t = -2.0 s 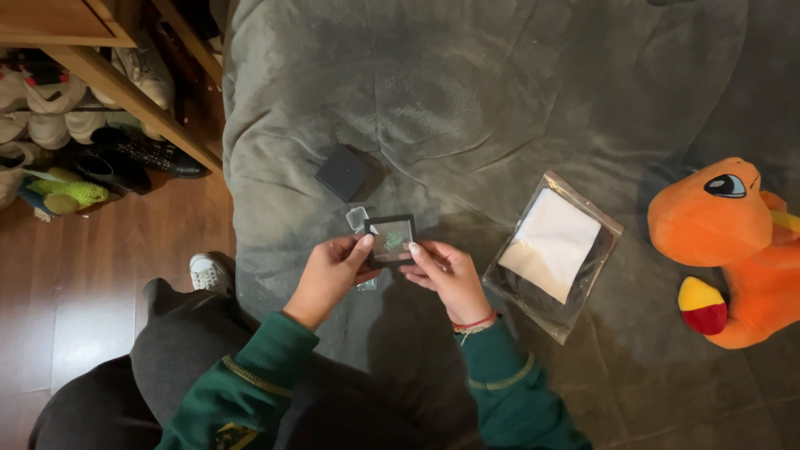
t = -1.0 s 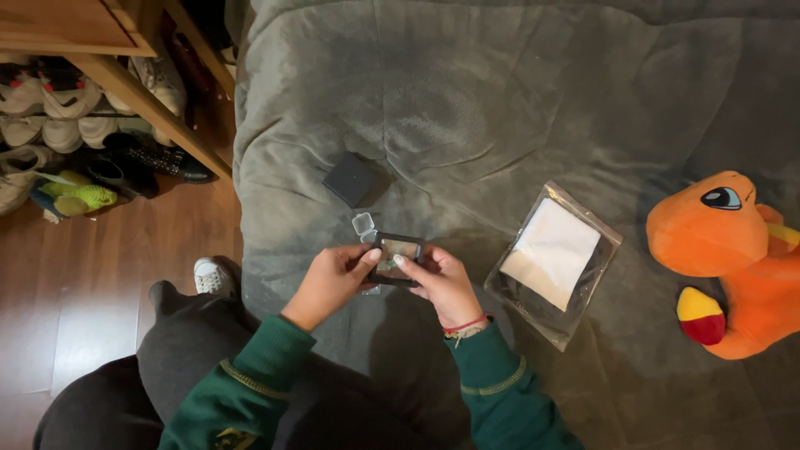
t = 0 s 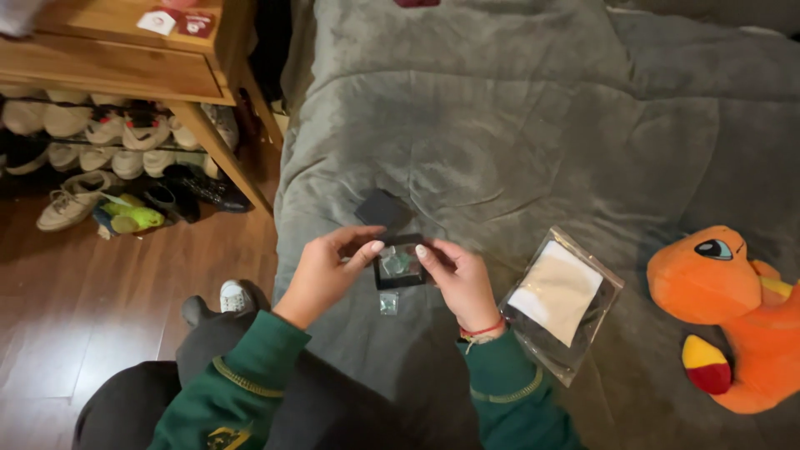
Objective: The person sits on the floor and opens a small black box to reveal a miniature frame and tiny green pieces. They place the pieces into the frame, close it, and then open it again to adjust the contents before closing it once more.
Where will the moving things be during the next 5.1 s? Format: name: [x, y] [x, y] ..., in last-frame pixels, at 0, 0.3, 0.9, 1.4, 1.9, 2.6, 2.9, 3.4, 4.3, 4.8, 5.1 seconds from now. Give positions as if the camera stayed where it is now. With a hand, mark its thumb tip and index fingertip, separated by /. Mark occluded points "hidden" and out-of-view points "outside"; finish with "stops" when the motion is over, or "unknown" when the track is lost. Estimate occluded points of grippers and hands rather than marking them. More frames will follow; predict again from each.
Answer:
black square display frame with green pieces: [400, 261] [401, 238] [386, 231] [350, 268] [356, 259] [351, 241] [354, 240] [363, 237] [330, 159] [334, 161] [331, 170]
left hand: [376, 246]/[377, 233] [363, 258]/[368, 240] [354, 272]/[357, 251] [327, 271]/[327, 253] [327, 276]/[330, 259] [323, 262]/[329, 245] [325, 263]/[334, 244] [335, 259]/[342, 238] [304, 192]/[306, 172] [306, 193]/[312, 173] [305, 203]/[307, 184]
right hand: [423, 250]/[420, 242] [428, 231]/[419, 227] [421, 238]/[408, 243] [376, 275]/[360, 273] [382, 263]/[377, 257] [361, 276]/[388, 218] [358, 280]/[383, 218] [370, 267]/[392, 213] [371, 253]/[394, 202] [362, 198]/[366, 171] [352, 193]/[348, 181]

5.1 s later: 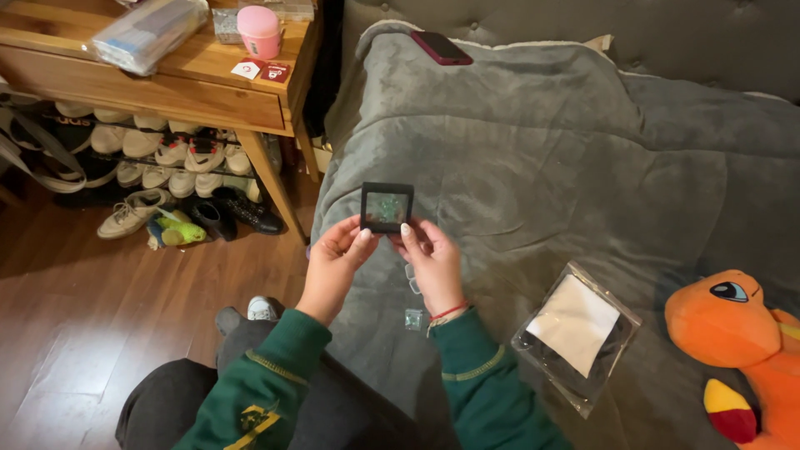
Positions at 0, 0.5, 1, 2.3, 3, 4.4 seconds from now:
black square display frame with green pieces: [386, 207] [389, 226] [371, 276] [383, 286] stops
tiny clear bag of green pieces: [414, 320] [414, 320] [414, 320] [425, 288] [431, 277] [426, 285]
left hand: [365, 233]/[368, 217] [365, 237]/[363, 219] [351, 286]/[350, 277] [412, 298]/[408, 296] [417, 293]/[419, 290] [361, 271]/[365, 265]
right hand: [406, 228]/[401, 218] [410, 245]/[407, 232] [442, 310]/[445, 299] [441, 294]/[436, 294] [432, 301]/[423, 303] [427, 296]/[431, 295]

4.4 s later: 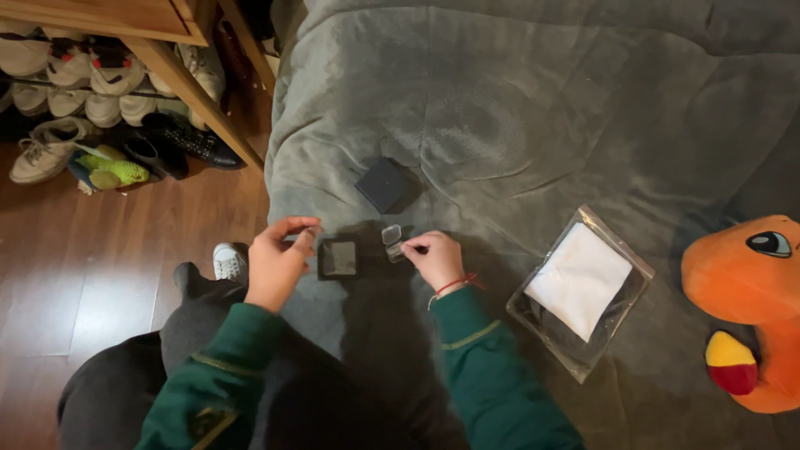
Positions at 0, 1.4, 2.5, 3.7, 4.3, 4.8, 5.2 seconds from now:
small clear hinged plastic case: [394, 243] [378, 274] [392, 275] [382, 275] [375, 274] [290, 248] [277, 262]
small black box sleeve: [384, 185] [384, 185] [384, 185] [384, 185] [384, 185] [378, 175] [363, 189]
left hand: [311, 232]/[316, 222] [356, 282]/[355, 252] [393, 289]/[394, 261] [372, 264]/[376, 261] [364, 266]/[371, 264] [288, 241]/[297, 236] [277, 247]/[286, 231]
right hand: [403, 246]/[408, 243] [391, 283]/[387, 273] [421, 258]/[403, 257] [383, 288]/[382, 256] [374, 286]/[379, 257] [369, 198]/[408, 155] [359, 218]/[377, 173]

